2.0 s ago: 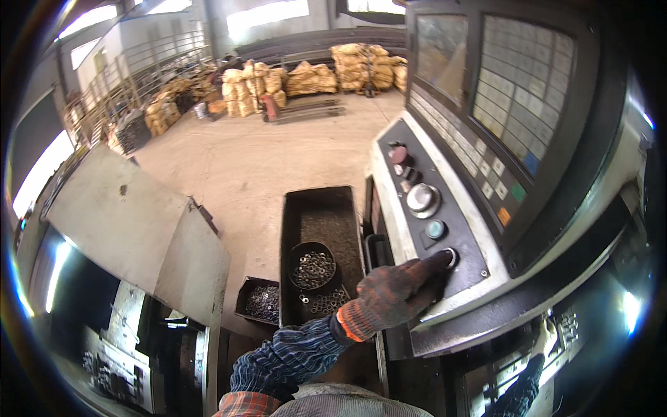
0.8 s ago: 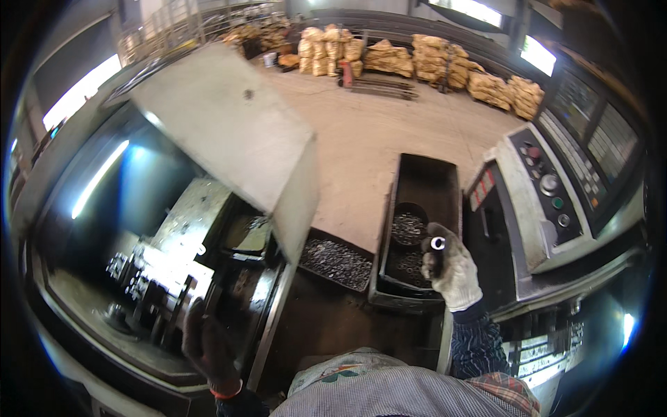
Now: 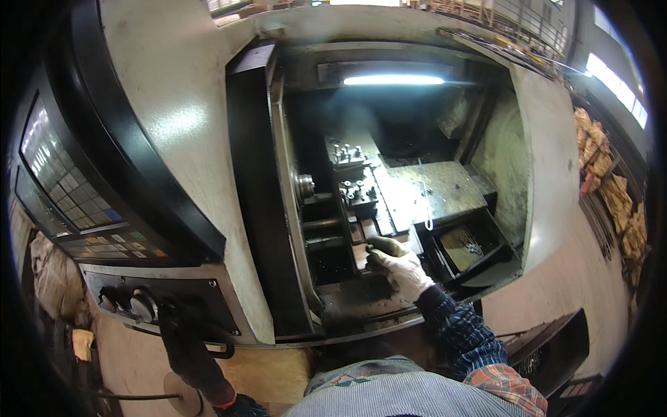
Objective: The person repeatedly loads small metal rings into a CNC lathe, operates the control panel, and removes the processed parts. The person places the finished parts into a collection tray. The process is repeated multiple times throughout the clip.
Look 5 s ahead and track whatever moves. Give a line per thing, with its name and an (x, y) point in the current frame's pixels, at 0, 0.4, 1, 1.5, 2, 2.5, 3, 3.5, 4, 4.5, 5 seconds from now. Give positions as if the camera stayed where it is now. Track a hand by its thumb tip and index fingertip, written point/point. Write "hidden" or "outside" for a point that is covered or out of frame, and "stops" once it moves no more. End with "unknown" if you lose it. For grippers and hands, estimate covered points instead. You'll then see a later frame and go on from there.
small metal ring: (370, 248) (324, 207) (319, 197) hidden hidden hidden hidden hidden hidden hidden hidden
small metal ring: hidden hidden hidden hidden hidden hidden (334, 248) (461, 356) hidden hidden hidden
left hand: (180, 329)/(164, 309) (180, 337)/(164, 322) (187, 335)/(169, 327) (183, 332)/(165, 324) (180, 335)/(164, 327) (184, 325)/(172, 316) (208, 335)/(197, 323) (379, 334)/(384, 319) (492, 371)/(494, 363) (542, 404)/(536, 406) unknown
right hand: (375, 251)/(371, 241) (324, 205)/(324, 203) (324, 181)/(318, 185) (309, 191)/(316, 186) (305, 191)/(318, 186) (304, 191)/(318, 185) (333, 247)/(334, 243) (470, 344)/(464, 343) (568, 361)/(570, 357) outside/(512, 406) unknown

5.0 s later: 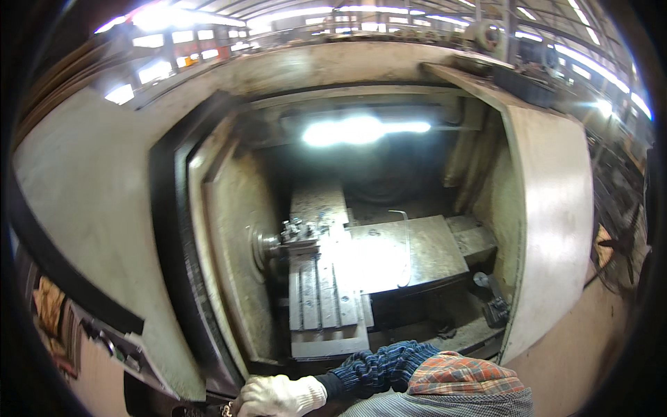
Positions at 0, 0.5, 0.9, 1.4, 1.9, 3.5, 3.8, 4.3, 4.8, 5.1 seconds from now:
small metal ring: hidden (290, 322) (310, 287) (313, 283) (291, 257) hidden hidden hidden hidden hidden
left hand: (221, 379)/(224, 364) (195, 352)/(187, 339) (145, 359)/(134, 351) (136, 366)/(124, 365) (134, 375)/(125, 364) (141, 375)/(129, 362) (162, 377)/(144, 359) (187, 399)/(171, 383) unknown
right hand: outside (301, 319)/(292, 304) (313, 292)/(311, 279) (321, 283)/(311, 274) (295, 252)/(295, 251) (286, 251)/(289, 243) (299, 254)/(298, 245) (285, 298)/(276, 285) outside unknown

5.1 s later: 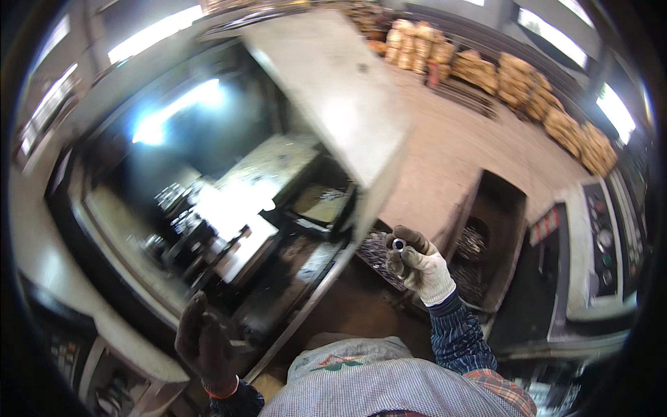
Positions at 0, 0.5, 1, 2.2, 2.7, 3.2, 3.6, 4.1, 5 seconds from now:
small metal ring: (399, 245) (225, 258) (178, 208) (166, 240) (174, 244) hidden hidden hidden hidden
left hand: (207, 321)/(197, 296) (131, 405)/(114, 396) (137, 413)/(129, 413) (135, 416)/outside (130, 410)/(131, 413) (134, 399)/(132, 413) (130, 403)/(129, 410) (134, 407)/(132, 413) (148, 402)/(139, 401)
right hand: (411, 250)/(400, 232) (228, 256)/(223, 252) (176, 210)/(179, 206) (164, 236)/(169, 236) (169, 231)/(173, 236) (167, 243)/(171, 239) (159, 250)/(169, 238) (157, 251)/(171, 239) (196, 249)/(188, 241)

